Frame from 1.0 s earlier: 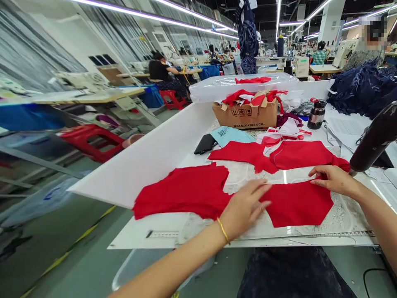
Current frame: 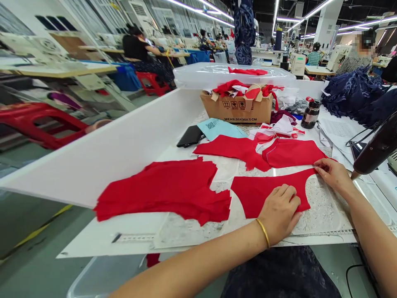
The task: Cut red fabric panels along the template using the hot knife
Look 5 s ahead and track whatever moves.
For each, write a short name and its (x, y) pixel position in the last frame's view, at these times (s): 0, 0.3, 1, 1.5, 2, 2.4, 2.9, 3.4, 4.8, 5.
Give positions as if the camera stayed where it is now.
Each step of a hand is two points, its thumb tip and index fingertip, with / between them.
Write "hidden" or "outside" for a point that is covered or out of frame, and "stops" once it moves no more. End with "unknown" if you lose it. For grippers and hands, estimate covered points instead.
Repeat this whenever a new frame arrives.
red fabric panel: (268, 193) (273, 195) (274, 199) (273, 199) (282, 205) (276, 203) stops
sheer red mesh panel: hidden hidden hidden hidden hidden hidden hidden (229, 149) (262, 160) (261, 160)
left hand: (300, 212)/(298, 209) (298, 203)/(301, 208) (284, 230)/(287, 200) (290, 238)/(291, 213) (281, 221)/(286, 201) (269, 211)/(278, 194) (251, 188)/(256, 185) (232, 174)/(241, 159) (260, 164)/(258, 157) (260, 161)/(257, 155)
right hand: (316, 168)/(313, 166) (318, 168)/(314, 166) (311, 173)/(313, 164) (309, 174)/(313, 166) (313, 170)/(313, 166) (322, 168)/(318, 163) (293, 167)/(290, 167) (261, 168)/(253, 171) (258, 158)/(265, 162) (257, 159)/(268, 161)

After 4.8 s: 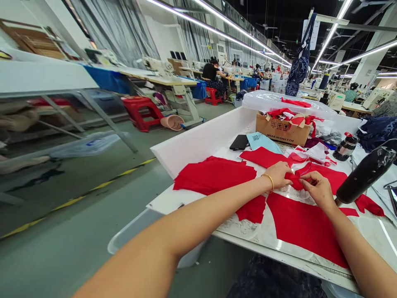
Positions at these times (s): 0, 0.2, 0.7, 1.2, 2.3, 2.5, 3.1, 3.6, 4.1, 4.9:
black hot knife: (365, 175) (365, 175) (365, 175) (365, 175) outside outside outside outside outside outside
sheer red mesh panel: (297, 178) (296, 178) (320, 195) (328, 265) (310, 219) stops
left hand: (292, 182)/(291, 175) (293, 179)/(291, 172) (276, 174)/(277, 179) (292, 224)/(283, 230) (309, 239)/(312, 219) (337, 266)/(332, 227) (338, 262)/(336, 227) (360, 262)/(353, 225) (362, 260)/(352, 224) (363, 258)/(355, 221)
right hand: (297, 176)/(298, 181) (299, 176)/(302, 180) (374, 212)/(370, 214) unknown

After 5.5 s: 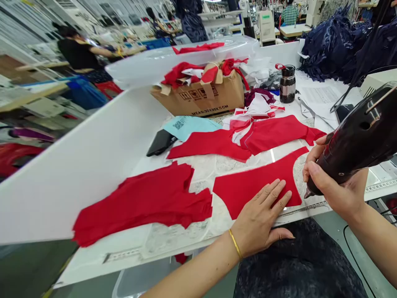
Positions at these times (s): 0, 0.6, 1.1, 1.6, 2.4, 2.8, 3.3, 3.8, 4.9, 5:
black hot knife: (355, 143) (344, 156) (311, 181) (220, 193) (213, 205) (228, 201) (254, 201) (288, 192) (205, 127) (205, 127)
left hand: (295, 244)/(292, 192) (296, 242)/(291, 193) (226, 211)/(248, 191) (219, 217)/(239, 200) (218, 216)/(236, 201) (217, 216)/(234, 200) (211, 216)/(232, 198) (212, 216)/(232, 197) (215, 223)/(229, 207) (216, 224)/(230, 207)
right hand: (303, 160)/(315, 150) (299, 168)/(310, 160) (292, 172)/(307, 153) (192, 203)/(203, 182) (193, 202)/(205, 180) (209, 197)/(226, 175) (237, 191)/(257, 169) (269, 180)/(287, 165) (174, 147)/(193, 137) (175, 146)/(195, 137)

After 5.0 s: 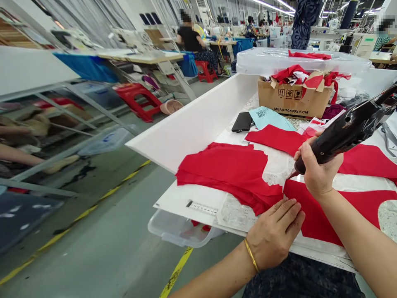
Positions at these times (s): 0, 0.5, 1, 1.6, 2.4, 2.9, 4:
black hot knife: (340, 137) (344, 149) (354, 171) (366, 198) (371, 142) (393, 153) outside
left hand: (293, 226)/(304, 215) (294, 228)/(304, 217) (294, 227)/(299, 225) (288, 224)/(299, 222) (312, 212)/(312, 200) (335, 229)/(327, 206) (369, 245)/(350, 214)
right hand: (301, 141)/(314, 139) (297, 155)/(312, 149) (311, 172)/(325, 161) (322, 191)/(336, 181) (325, 145)/(335, 148) (352, 147)/(367, 144) (381, 152)/(395, 155)

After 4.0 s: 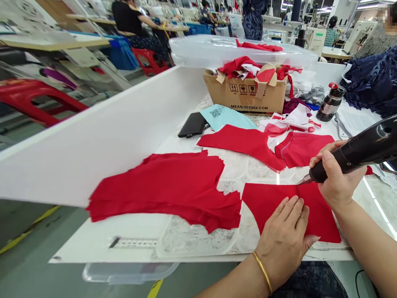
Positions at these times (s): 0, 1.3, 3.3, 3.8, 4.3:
black hot knife: (357, 151) outside hidden hidden hidden
red fabric panel: (288, 207) (288, 207) (269, 242) (217, 154) (168, 188)
sheer red mesh panel: (288, 207) (288, 207) (269, 240) (224, 151) (190, 182)
left hand: (322, 235)/(309, 207) (344, 251)/(328, 216) (224, 285)/(218, 290) (95, 159)/(123, 160) (97, 209)/(132, 191)
right hand: (320, 147)/(333, 147) (360, 140)/(371, 143) (287, 189)/(287, 188) (254, 160)/(265, 147) (271, 210)/(271, 206)

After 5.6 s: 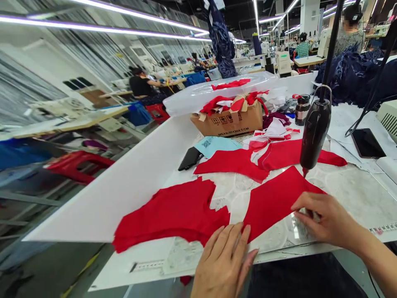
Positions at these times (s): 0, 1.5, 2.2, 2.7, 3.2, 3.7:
red fabric panel: (276, 200) (287, 200) stops
sheer red mesh panel: (233, 164) (233, 164) (264, 178) (283, 194) (282, 198) (304, 193)
left hand: (251, 246)/(252, 229) (269, 253)/(265, 224) (245, 174)/(248, 173) (254, 212)/(256, 220) (239, 218)/(248, 227) (271, 210)/(270, 217)
right hand: (297, 209)/(293, 214) (272, 190)/(271, 193) (273, 185)/(278, 189) (336, 195)/(338, 195) (344, 206)/(342, 205) (369, 199)/(371, 193)

